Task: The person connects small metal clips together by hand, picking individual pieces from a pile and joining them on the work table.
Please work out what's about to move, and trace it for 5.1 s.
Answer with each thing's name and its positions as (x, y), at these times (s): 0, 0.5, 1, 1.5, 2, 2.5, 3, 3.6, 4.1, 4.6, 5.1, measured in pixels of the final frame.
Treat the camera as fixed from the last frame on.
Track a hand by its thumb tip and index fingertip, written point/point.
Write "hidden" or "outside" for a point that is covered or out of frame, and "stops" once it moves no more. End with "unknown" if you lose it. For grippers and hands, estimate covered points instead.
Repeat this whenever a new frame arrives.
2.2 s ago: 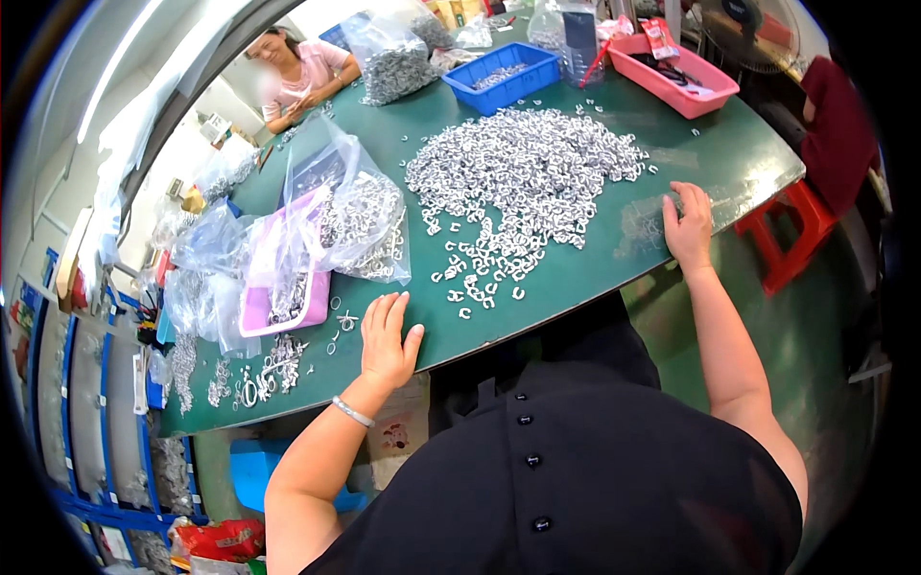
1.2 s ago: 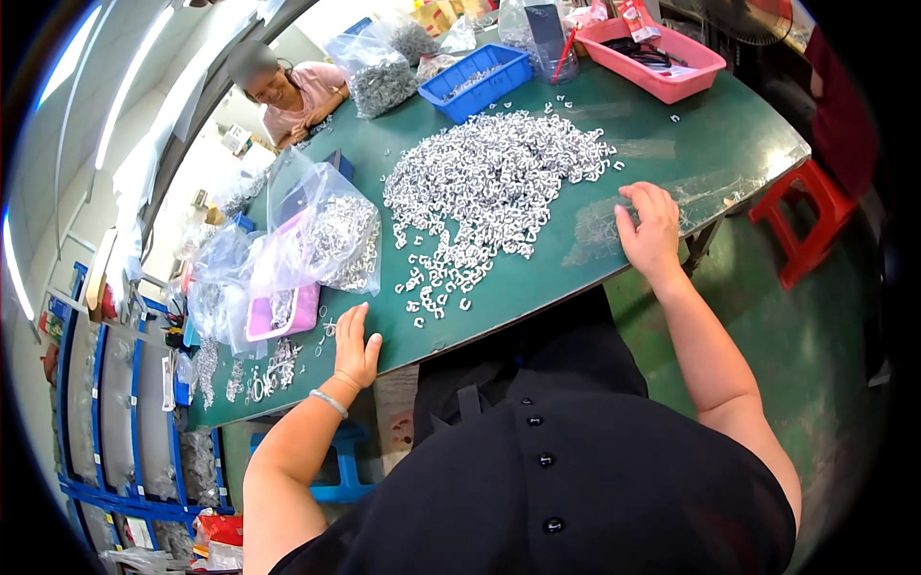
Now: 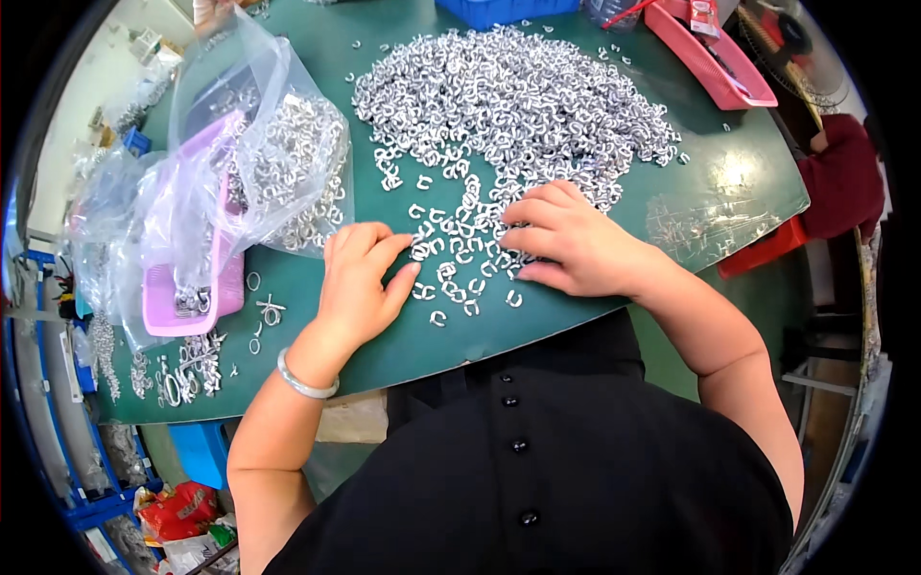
left hand: (410, 269)/(407, 241) (402, 261)/(407, 244) (392, 260)/(400, 243) (386, 253)/(400, 228) (397, 270)/(412, 251) (410, 311)/(407, 286) (399, 322)/(396, 290) (431, 333)/(440, 304) (442, 337)/(453, 309) (436, 312)/(442, 281) (440, 299)/(447, 272)
right hand: (529, 263)/(515, 238) (494, 268)/(474, 236) (469, 248)/(446, 230) (473, 246)/(450, 237) (476, 273)/(450, 262) (445, 295)/(440, 280) (492, 286)/(479, 280) (508, 331)/(490, 313) (501, 317)/(485, 296) (492, 301)/(474, 277) (488, 295)/(475, 263)

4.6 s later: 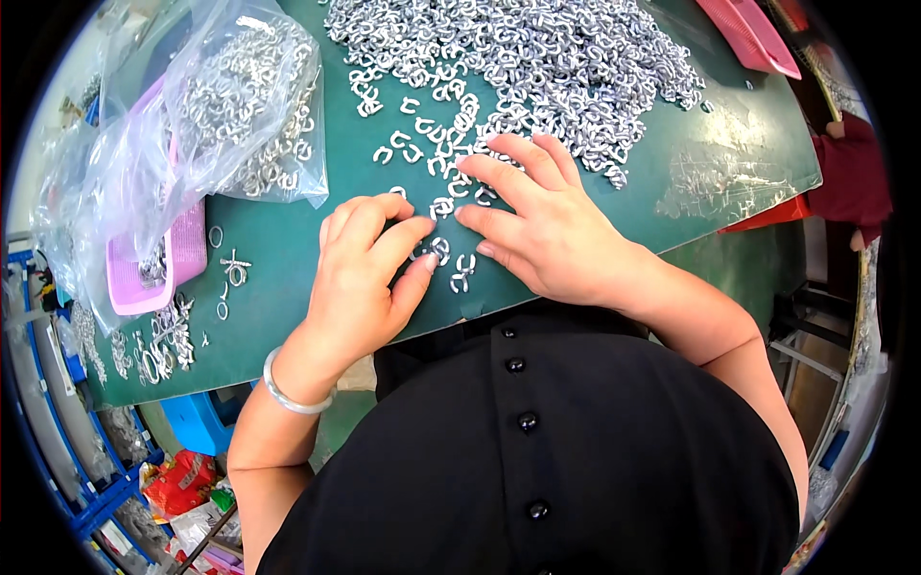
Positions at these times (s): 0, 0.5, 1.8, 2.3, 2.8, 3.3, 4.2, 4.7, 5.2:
left hand: (422, 261)/(428, 224) (427, 246)/(435, 214) (394, 193)/(403, 162) (381, 178)/(385, 152) (371, 170)/(380, 143) (403, 210)/(414, 190) (445, 231)/(471, 205) (460, 199)/(470, 176) (459, 227)/(474, 202)
right hand: (488, 247)/(467, 219) (483, 240)/(468, 202) (459, 212)/(446, 175) (446, 165)/(438, 131) (440, 155)/(418, 125) (567, 243)/(544, 229) (544, 222)/(528, 198) (525, 221)/(508, 204) (531, 222)/(513, 198)

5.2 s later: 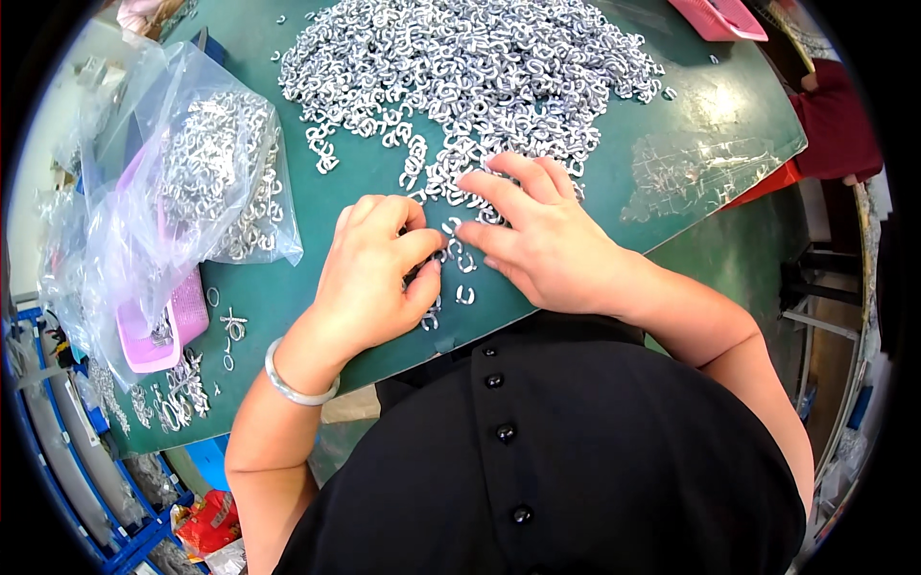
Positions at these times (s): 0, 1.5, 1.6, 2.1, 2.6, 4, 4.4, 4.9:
small silver U-shaped clip: hidden (508, 216) (504, 236) (497, 254) hidden hidden hidden hidden
left hand: (426, 266)/(437, 241) (453, 268)/(476, 248) (455, 264)/(477, 242) (473, 266)/(497, 246) (474, 248)/(489, 230) (451, 243)/(470, 216) (446, 261)/(469, 240) (428, 230)/(445, 214)
right hand: (496, 250)/(473, 230) (548, 235)/(529, 220) (550, 241)/(526, 225) (558, 220)/(530, 204) (555, 219)/(526, 204) (530, 225)/(496, 210) (537, 204)/(502, 191) (541, 213)/(507, 208)

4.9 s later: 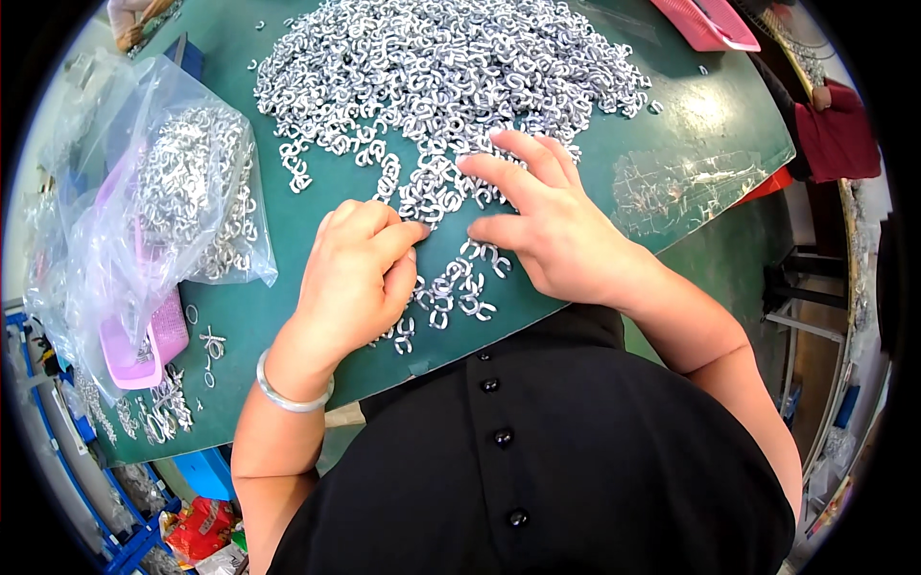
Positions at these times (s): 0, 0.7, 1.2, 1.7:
left hand: (402, 251)/(419, 236) (405, 247)/(425, 224) (387, 254)/(411, 237) (368, 238)/(387, 223)
right hand: (518, 234)/(482, 229) (505, 215)/(462, 201) (490, 222)/(454, 216) (483, 222)/(451, 216)

